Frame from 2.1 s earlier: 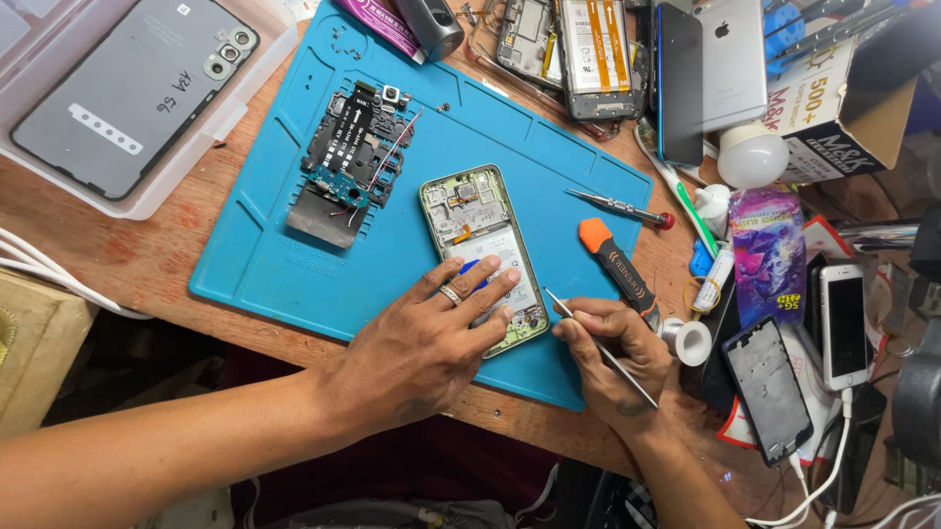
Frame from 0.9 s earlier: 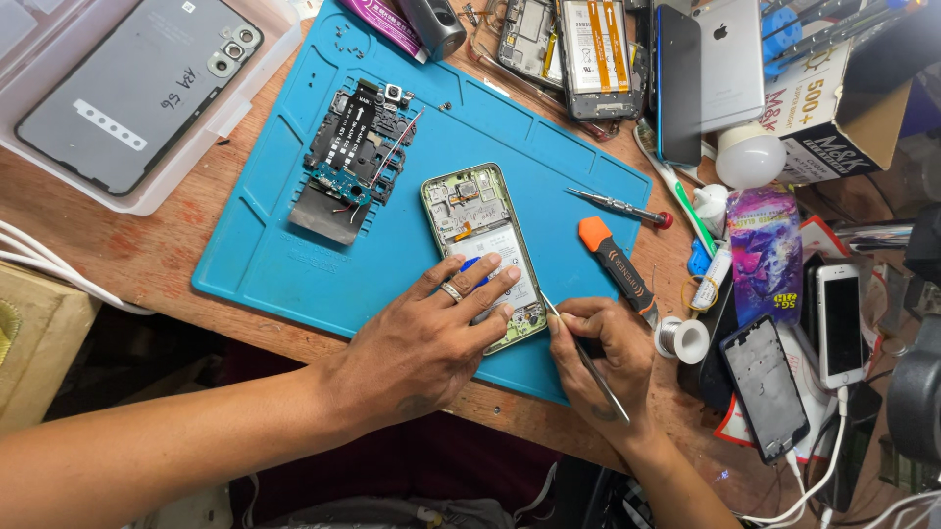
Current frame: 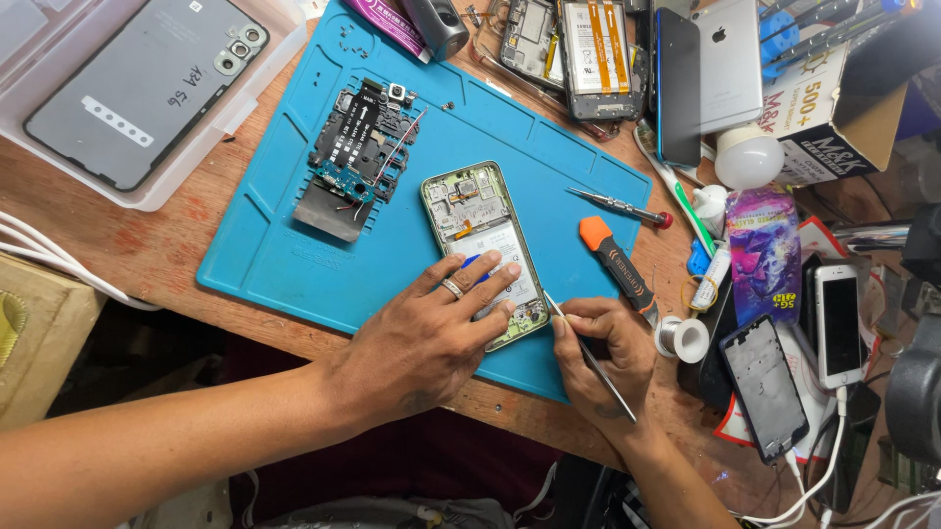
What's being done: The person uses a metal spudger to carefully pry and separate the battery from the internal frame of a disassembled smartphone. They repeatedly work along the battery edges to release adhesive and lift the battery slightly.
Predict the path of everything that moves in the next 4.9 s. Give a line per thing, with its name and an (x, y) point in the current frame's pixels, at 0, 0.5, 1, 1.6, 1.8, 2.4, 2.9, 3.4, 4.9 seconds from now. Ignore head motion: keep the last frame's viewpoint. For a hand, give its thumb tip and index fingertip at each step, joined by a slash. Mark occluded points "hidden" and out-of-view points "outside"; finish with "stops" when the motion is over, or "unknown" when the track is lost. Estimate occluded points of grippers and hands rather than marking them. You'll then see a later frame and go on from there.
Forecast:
opened green-framed smartphone with battery: (484, 256) (484, 256) (484, 256) (484, 256) (484, 256) (484, 256) (484, 256) (478, 281) (468, 305)
thin metal tweezer-like pry tool: (590, 357) (580, 361) (605, 329) (622, 346) (645, 347) (624, 337) (632, 332) (633, 330) (609, 317)
left hand: (492, 339)/(501, 311) (495, 340)/(505, 307) (493, 342)/(509, 303) (547, 315)/(543, 317) (519, 333)/(490, 345) (388, 461)/(377, 449) (447, 308)/(552, 249) (491, 348)/(498, 252) (479, 380)/(489, 259)
right hand: (556, 319)/(574, 330) (550, 317)/(568, 328) (569, 312)/(575, 311) (590, 326)/(595, 330) (628, 332)/(633, 340) (603, 320)/(604, 318) (613, 312)/(612, 310) (613, 310)/(613, 303) (576, 306)/(581, 302)

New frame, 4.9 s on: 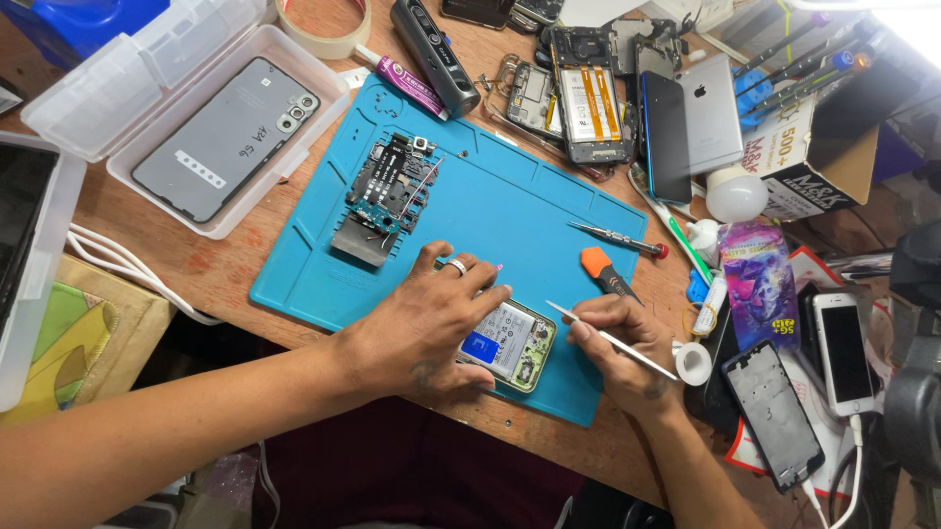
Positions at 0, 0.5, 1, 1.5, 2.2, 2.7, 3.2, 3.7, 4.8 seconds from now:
thin metal tweezer-like pry tool: (612, 341) (610, 363) (599, 360) (593, 351) (617, 348) (619, 355) (613, 351) (607, 348) (606, 342)
right hand: (581, 331)/(585, 328) (571, 340)/(582, 344) (561, 338)/(576, 345) (555, 337)/(562, 338) (576, 333)/(584, 338) (577, 337)/(589, 345) (571, 335)/(580, 340) (566, 334)/(571, 333) (564, 328)/(570, 329)

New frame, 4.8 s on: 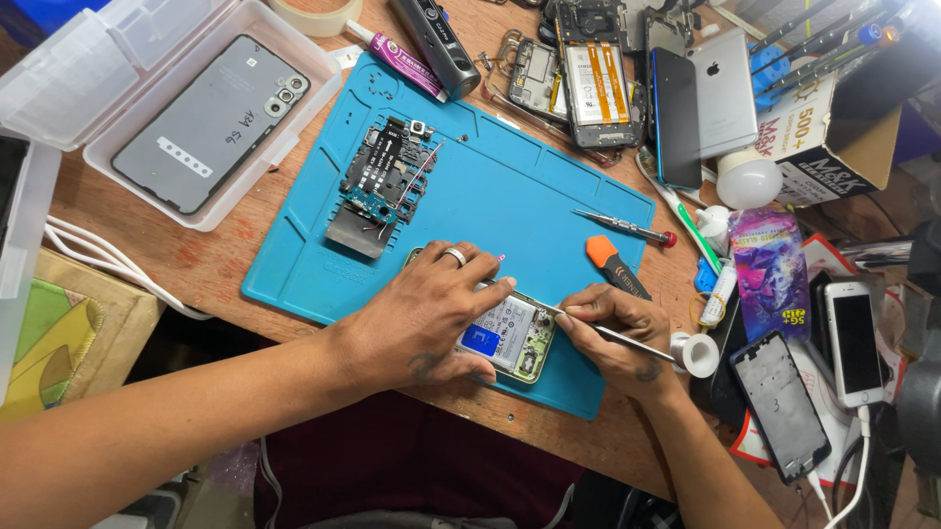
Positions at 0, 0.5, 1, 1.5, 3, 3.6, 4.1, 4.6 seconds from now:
thin metal tweezer-like pry tool: (609, 334) (602, 334) (604, 333) (597, 332) (611, 329) (596, 331) (586, 328) (607, 329)
left hand: (486, 394)/(504, 281) (485, 395)/(505, 282) (488, 393)/(506, 282) (488, 393)/(505, 282) (488, 394)/(506, 281) (486, 393)/(505, 281) (487, 393)/(505, 281) (512, 328)/(518, 282)
right hand: (566, 319)/(572, 320) (559, 321)/(566, 322) (563, 319)/(569, 320) (558, 319)/(562, 318) (567, 316)/(573, 317) (554, 318)/(560, 317) (549, 318)/(553, 313) (560, 322)/(564, 319)

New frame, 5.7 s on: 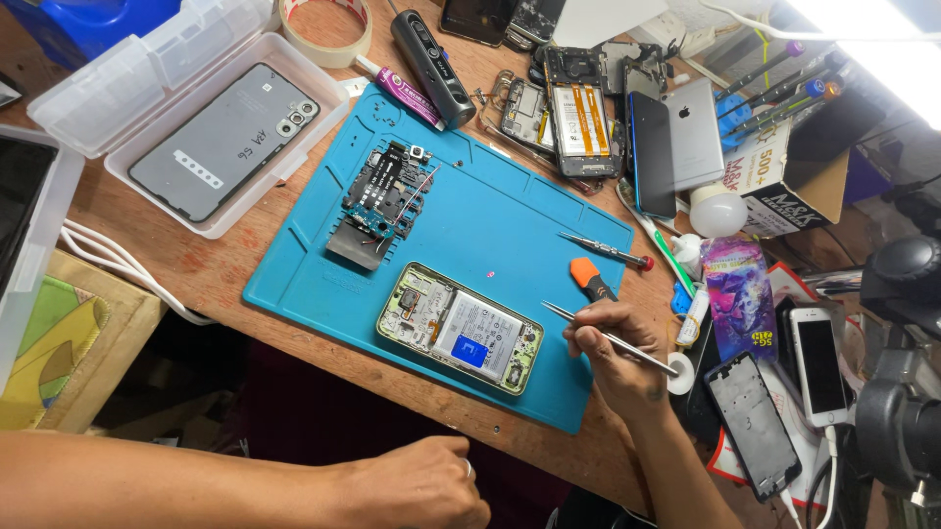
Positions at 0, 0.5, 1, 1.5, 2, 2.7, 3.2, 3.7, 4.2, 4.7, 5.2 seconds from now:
thin metal tweezer-like pry tool: (609, 338) (584, 338) (588, 342) (582, 342) (576, 336) (588, 348) (571, 357) (568, 349) (575, 331) (579, 340) (576, 340)
left hand: outside/(452, 521) (480, 392)/(491, 289) (472, 400)/(482, 291) (472, 398)/(484, 294) (474, 397)/(486, 295) (472, 399)/(483, 297) (470, 401)/(481, 298) (470, 399)/(482, 300) (476, 397)/(481, 297) (498, 322)/(497, 305) (490, 324)/(486, 309)
right hand: (585, 337)/(582, 323) (556, 333)/(565, 325) (554, 334)/(565, 336) (550, 336)/(561, 337) (549, 334)/(554, 328) (554, 336)/(567, 343) (537, 341)/(555, 348) (535, 342)/(548, 345) (549, 331)/(556, 328) (548, 333)/(558, 334) (546, 335)/(555, 336)

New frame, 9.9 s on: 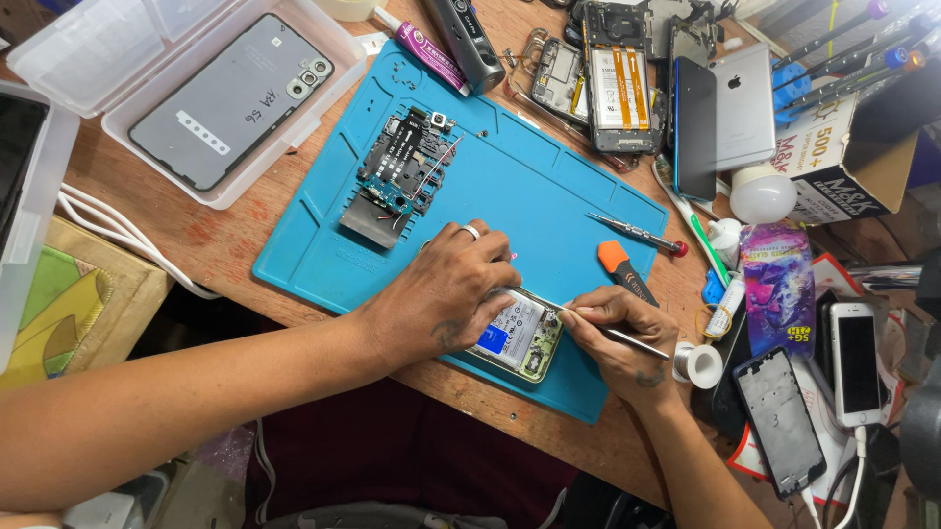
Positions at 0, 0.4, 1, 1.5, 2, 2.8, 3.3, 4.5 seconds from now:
thin metal tweezer-like pry tool: (603, 329) (606, 329) (596, 324) (604, 313) (627, 305) (627, 301) (627, 301) (607, 343)
left hand: (512, 304)/(510, 290) (513, 306)/(511, 290) (513, 304)/(511, 288) (516, 296)/(517, 279) (537, 279)/(526, 285) (530, 273)/(525, 273) (515, 264)/(515, 272) (544, 347)/(515, 342)
right hand: (569, 317)/(581, 322) (571, 314)/(581, 320) (566, 315)/(575, 315) (576, 304)/(587, 306) (596, 294)/(613, 301) (601, 294)/(617, 296) (598, 293)/(614, 295) (585, 340)/(597, 341)

